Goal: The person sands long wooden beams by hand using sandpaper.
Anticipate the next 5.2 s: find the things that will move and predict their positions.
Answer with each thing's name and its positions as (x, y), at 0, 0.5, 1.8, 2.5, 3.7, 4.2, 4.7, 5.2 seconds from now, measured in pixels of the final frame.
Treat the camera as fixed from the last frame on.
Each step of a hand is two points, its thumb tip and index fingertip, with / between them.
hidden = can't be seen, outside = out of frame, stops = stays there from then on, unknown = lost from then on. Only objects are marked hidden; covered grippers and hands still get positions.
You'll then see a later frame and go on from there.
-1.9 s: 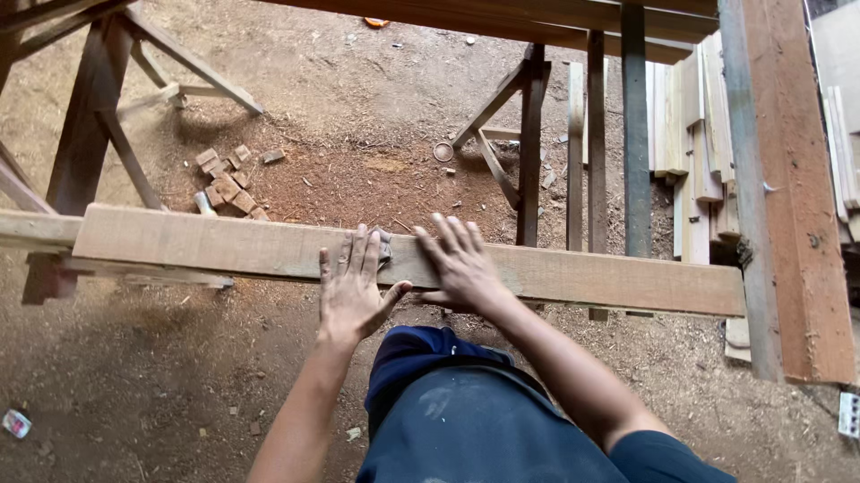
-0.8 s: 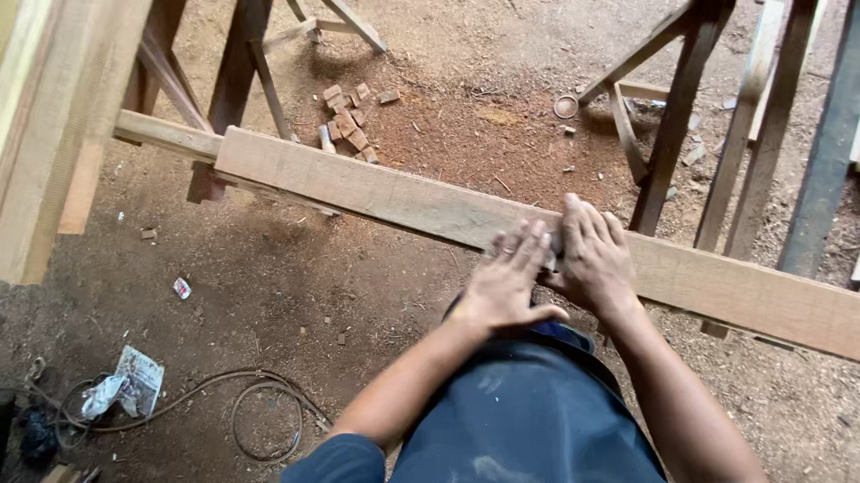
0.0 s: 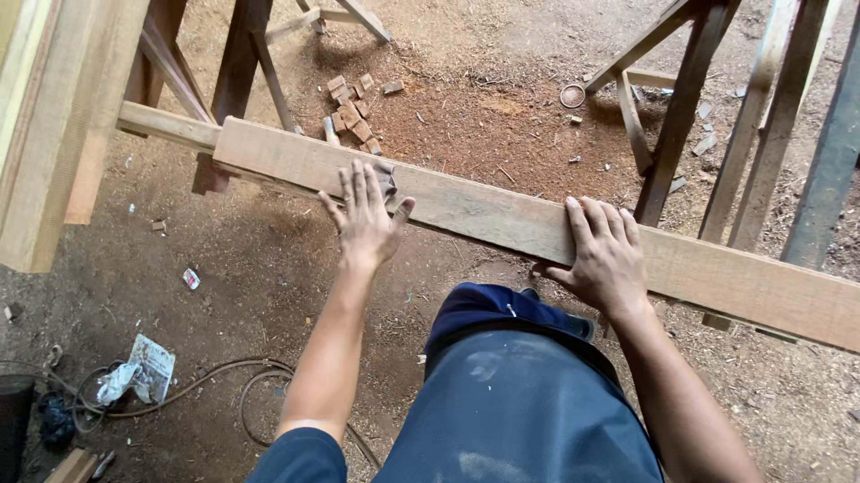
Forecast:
long flat wooden plank: (540, 228) (541, 229) (550, 232) (499, 234) (456, 225) (456, 226) (490, 221) (498, 212)
small folded piece of sandpaper: (380, 180) (377, 170) (531, 215) (554, 216) (517, 229) (494, 227) (647, 217) (625, 223)
left hand: (424, 194)/(372, 156) (410, 176)/(371, 143) (547, 266)/(519, 195) (438, 191)/(422, 175) (425, 214)/(430, 185) (442, 211)/(447, 181) (563, 289)/(575, 203) (566, 279)/(595, 199)
right hand: (537, 276)/(575, 200) (537, 280)/(576, 202) (605, 239)/(650, 178) (529, 220)/(563, 182) (495, 238)/(539, 204) (484, 238)/(527, 193) (618, 234)/(636, 199) (607, 236)/(631, 196)

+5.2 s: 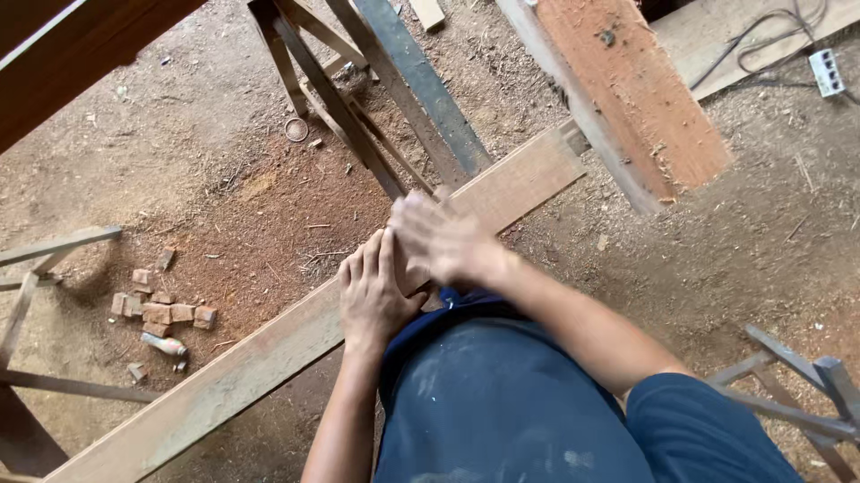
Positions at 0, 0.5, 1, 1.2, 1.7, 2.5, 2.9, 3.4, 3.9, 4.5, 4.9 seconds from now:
long flat wooden plank: (329, 315) (292, 321) (307, 316) (291, 317) (288, 310) (303, 306) (306, 300) (310, 289) (292, 303) (364, 300) (372, 300)
small folded piece of sandpaper: (423, 221) (546, 160) (550, 144) (528, 157) (451, 181) (458, 176) (532, 135) (489, 165) (434, 191) (598, 175) (550, 213)
left hand: (429, 296)/(386, 229) (433, 272)/(391, 229) (433, 269)/(389, 224) (426, 271)/(386, 225) (436, 260)/(386, 215) (471, 237)/(401, 205) (472, 234)/(402, 205) (476, 233)/(411, 204) (478, 236)/(407, 194) (442, 252)/(412, 217) (437, 264)/(411, 223)
right hand: (421, 244)/(408, 198) (542, 163)/(532, 109) (540, 161)/(563, 135) (524, 154)/(537, 139) (455, 187)/(445, 186) (457, 181)/(453, 176) (530, 139)/(532, 130) (490, 169)/(490, 155) (440, 189)/(438, 183) (598, 166)/(600, 161) (547, 214)/(547, 217)

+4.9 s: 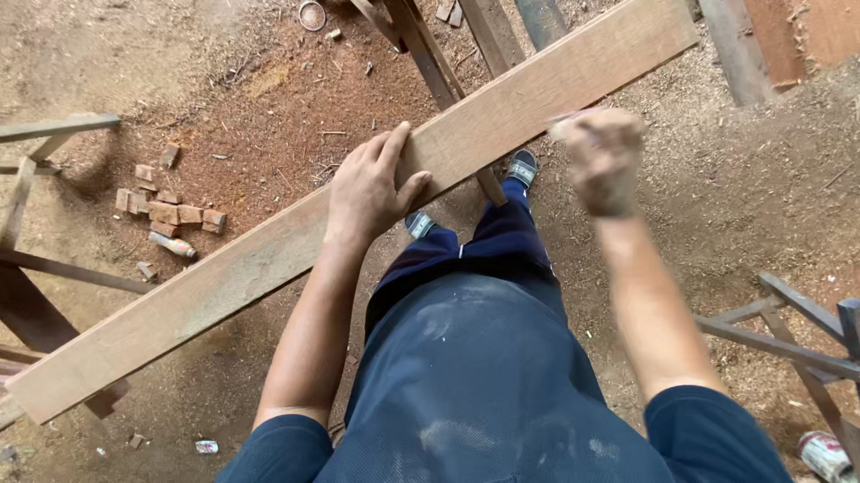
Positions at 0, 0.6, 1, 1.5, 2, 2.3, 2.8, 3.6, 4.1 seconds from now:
long flat wooden plank: (352, 208) (355, 213) (359, 215) (368, 213) (362, 224) (357, 224) (347, 228) (343, 223) (344, 219)
small folded piece of sandpaper: (562, 125) (556, 147) (513, 171) (502, 186) (469, 209) (507, 187) (545, 185) (460, 218) (454, 217)
left hand: (428, 174)/(401, 124) (436, 189)/(398, 134) (433, 188)/(397, 138) (431, 188)/(398, 141) (426, 188)/(402, 143) (421, 186)/(397, 142) (420, 190)/(395, 147) (423, 191)/(394, 142) (423, 186)/(396, 138)
right hand: (558, 125)/(558, 129) (568, 143)/(555, 144) (523, 166)/(517, 162) (503, 181)/(497, 179) (482, 206)/(472, 205) (519, 180)/(510, 177) (551, 166)/(550, 171) (471, 197)/(467, 204) (464, 194)/(457, 203)

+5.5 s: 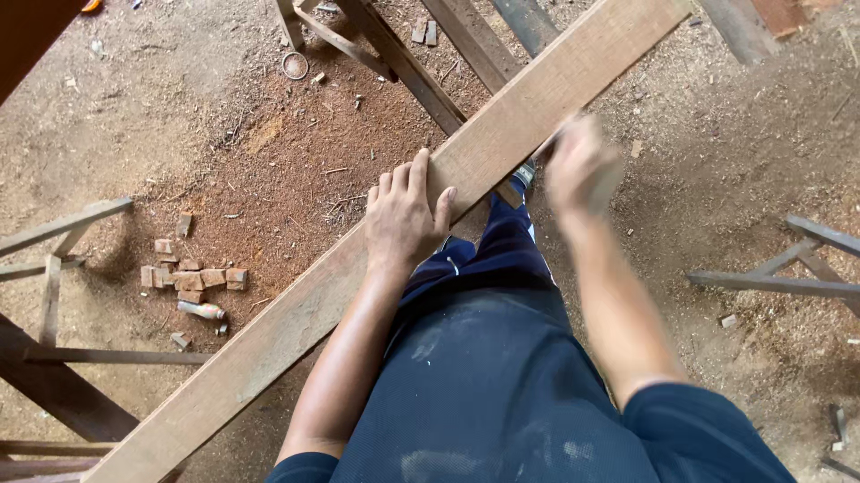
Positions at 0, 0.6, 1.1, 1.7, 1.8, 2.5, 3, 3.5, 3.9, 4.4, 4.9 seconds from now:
long flat wooden plank: (390, 235) (392, 232) (397, 227) (399, 223) (403, 222) (396, 234) (391, 248) (368, 245) (346, 243) (303, 260) (309, 254)
small folded piece of sandpaper: (555, 140) (603, 118) (584, 121) (599, 106) (646, 51) (542, 140) (512, 183) (444, 175) (576, 50) (535, 50) (562, 51)
left hand: (452, 189)/(417, 147) (477, 224)/(426, 147) (480, 230)/(425, 154) (479, 229)/(420, 152) (478, 230)/(416, 154) (478, 232)/(418, 156) (473, 239)/(433, 165) (414, 260)/(407, 243) (378, 260)/(315, 209) (373, 263)/(316, 200) (377, 265)/(322, 201)
right hand: (575, 120)/(566, 140) (638, 96)/(621, 117) (591, 100)/(585, 113) (641, 120)/(611, 138) (657, 66)/(627, 81) (559, 144)/(548, 153) (507, 200)/(499, 202) (437, 191)/(417, 171) (496, 102)/(526, 30) (484, 95)/(519, 17) (495, 71)/(527, 17)

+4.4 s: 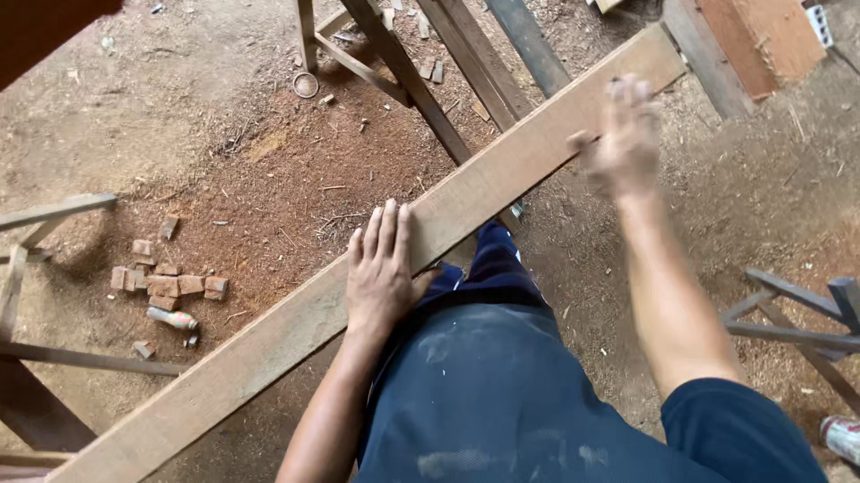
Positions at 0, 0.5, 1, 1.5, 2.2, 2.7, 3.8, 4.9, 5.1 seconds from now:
long flat wooden plank: (376, 266) (383, 262) (398, 269) (403, 266) (417, 267) (422, 267) (422, 260) (461, 255) (479, 260)
small folded piece of sandpaper: (622, 107) (654, 112) (657, 95) (453, 190) (655, 125) (654, 128) (573, 174) (527, 201) (551, 221)
left hand: (440, 278)/(401, 211) (443, 281)/(406, 212) (452, 280)/(410, 211) (465, 277)/(412, 203) (477, 274)/(419, 211) (478, 259)/(426, 197) (479, 258)/(431, 196) (513, 267)/(445, 203) (502, 211)/(541, 200)
right hand: (573, 139)/(614, 77) (593, 120)/(630, 78) (638, 107)/(687, 63) (452, 199)/(456, 165) (531, 228)/(543, 144) (649, 126)/(643, 109) (535, 270)/(526, 188) (497, 279)/(484, 203) (553, 197)/(522, 173)

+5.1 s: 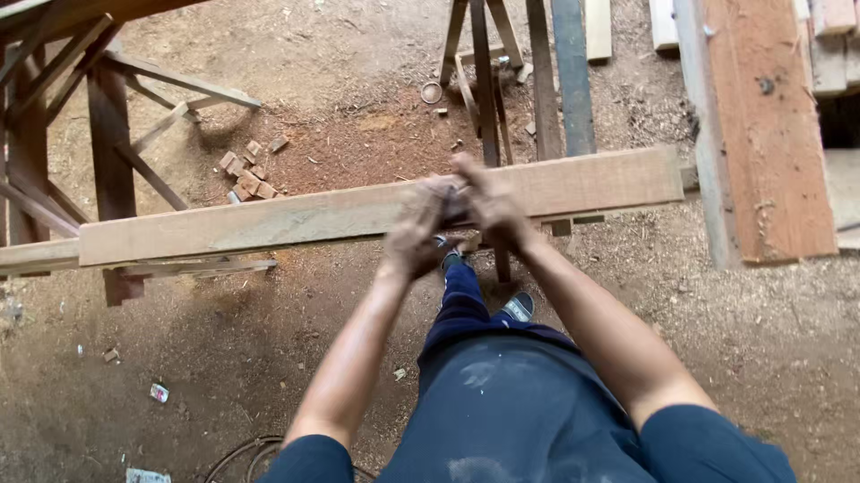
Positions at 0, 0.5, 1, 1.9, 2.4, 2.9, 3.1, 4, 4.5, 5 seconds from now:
long flat wooden plank: (387, 211) (396, 191) (398, 183) (413, 181) (397, 180) (373, 182) (350, 188) (329, 198) (337, 205) (317, 201)
small folded piece of sandpaper: (451, 204) (509, 194) (526, 182) (354, 189) (264, 222) (204, 229) (327, 188) (140, 239) (118, 240) (153, 228)
left hand: (436, 190)/(452, 183) (533, 221)/(513, 172) (574, 234)/(541, 167) (416, 189)/(357, 161) (314, 198)/(255, 184) (260, 202)/(215, 195) (396, 225)/(344, 164) (214, 230)/(169, 209) (186, 233)/(136, 212) (224, 231)/(183, 210)
right hand: (463, 186)/(458, 161) (552, 127)/(563, 120) (557, 128)/(564, 126) (558, 134)/(574, 133) (556, 116)/(575, 114) (559, 113)/(576, 100) (437, 143)/(444, 123) (379, 157)/(391, 148) (306, 182)/(323, 179) (289, 194)/(300, 172)

